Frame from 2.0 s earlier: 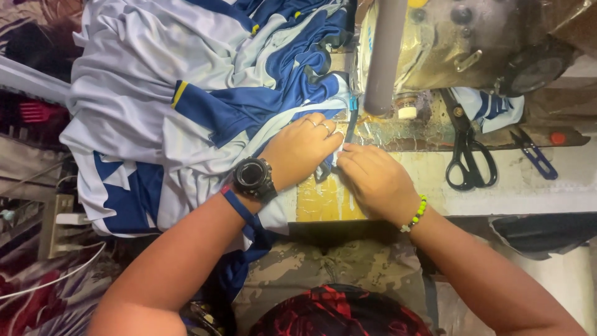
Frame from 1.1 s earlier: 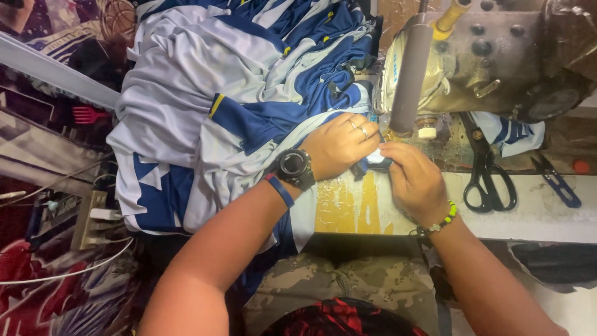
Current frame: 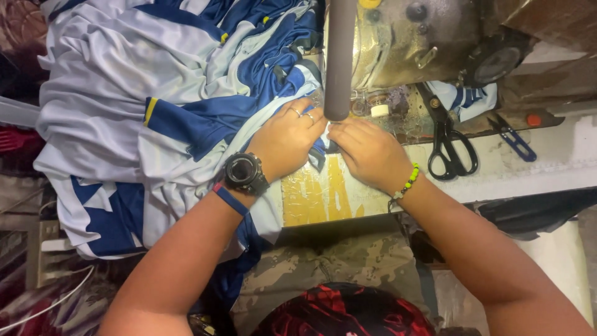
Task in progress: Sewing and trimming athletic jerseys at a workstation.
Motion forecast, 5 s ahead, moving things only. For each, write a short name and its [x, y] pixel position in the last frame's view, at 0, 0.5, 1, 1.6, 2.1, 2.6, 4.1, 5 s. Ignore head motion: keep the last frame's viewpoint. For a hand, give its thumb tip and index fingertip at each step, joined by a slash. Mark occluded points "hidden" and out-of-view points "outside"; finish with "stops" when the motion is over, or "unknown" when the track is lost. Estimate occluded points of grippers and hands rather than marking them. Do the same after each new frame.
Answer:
blue and white jersey: [216, 140] [219, 137] [221, 146] [229, 170] [237, 144] [232, 138] [219, 153] [217, 148]
left hand: [309, 127]/[326, 118] [306, 128]/[329, 109] [272, 217]/[269, 209] [400, 332]/[371, 314] unknown
right hand: [336, 140]/[327, 131] [338, 130]/[326, 123] [341, 131]/[331, 127] [350, 162]/[327, 153] [351, 190]/[339, 163] [339, 191]/[343, 192] [343, 202]/[329, 191] [338, 194]/[329, 184]

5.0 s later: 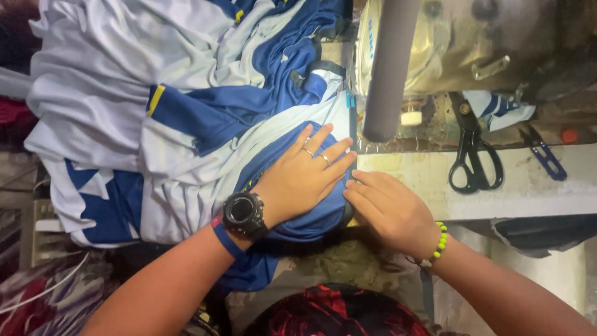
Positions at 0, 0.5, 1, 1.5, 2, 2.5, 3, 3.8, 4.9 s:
left hand: [343, 174]/[355, 151] [344, 128]/[344, 110] [333, 242]/[338, 218] [379, 273]/[384, 279] [328, 146]/[317, 140] [356, 186]/[354, 140] [357, 190]/[352, 139] [344, 165]/[353, 129] [333, 142]/[341, 134]
right hand: [354, 203]/[345, 192] [354, 147]/[345, 140] [357, 132]/[345, 126] [358, 146]/[345, 138] [359, 223]/[344, 214] [364, 229]/[349, 217] [362, 232]/[352, 221] [352, 194]/[346, 182] [349, 174]/[341, 164]

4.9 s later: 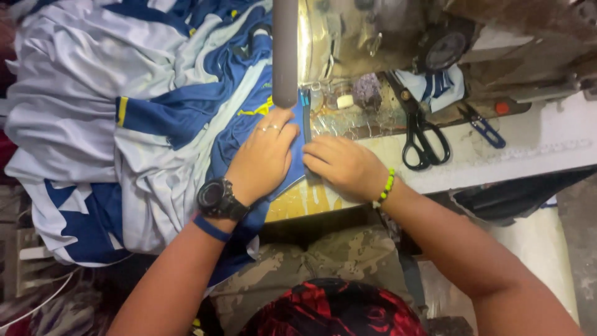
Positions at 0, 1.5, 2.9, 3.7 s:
blue and white jersey: [196, 140] [194, 133] [190, 122] [241, 96]
left hand: [289, 134]/[295, 126] [311, 158]/[301, 125] [292, 125]/[302, 119] [268, 138]/[297, 117]
right hand: [307, 160]/[299, 154] [316, 189]/[311, 182] [304, 149]/[303, 128] [319, 135]/[319, 132]

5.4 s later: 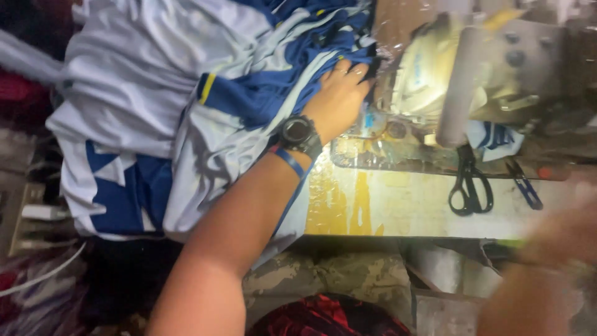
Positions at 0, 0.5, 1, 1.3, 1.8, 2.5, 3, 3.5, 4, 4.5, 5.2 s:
blue and white jersey: [257, 126] [265, 118] [216, 132] [205, 145] [209, 153] [231, 200] [258, 284] [239, 164] [228, 174] [230, 181] [225, 185]
blue thread snips: [525, 185] [525, 185] [525, 185] [541, 207] [314, 127] [522, 189] [519, 191] stops
left hand: [349, 99]/[370, 83] [368, 91]/[369, 83] [290, 55]/[277, 40] [285, 90]/[279, 87] [275, 103]/[277, 109] [371, 304]/[369, 291] [340, 286]/[349, 301] [346, 169]/[351, 149] [343, 204]/[327, 160] [304, 179]/[325, 155] [355, 231]/[331, 162]

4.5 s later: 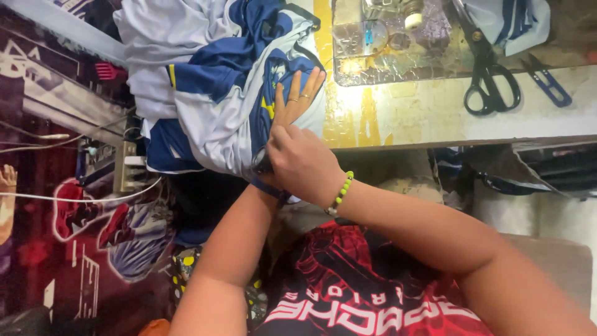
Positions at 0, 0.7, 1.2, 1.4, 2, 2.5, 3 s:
large black scissors: [482, 58] [480, 56] [443, 167] [427, 180] [417, 178] [424, 190] [400, 186]
left hand: [308, 100]/[324, 74] [352, 133]/[324, 74] [349, 133]/[315, 74] [350, 134]/[313, 77] [343, 129]/[312, 76] [350, 136]/[311, 76] [352, 137]/[310, 76]
right hand: [276, 158]/[280, 149] [474, 101]/[497, 84] [433, 195]/[445, 217] [422, 217]/[432, 222] [418, 214]/[428, 233] [429, 222]/[453, 232] [406, 218]/[422, 219]

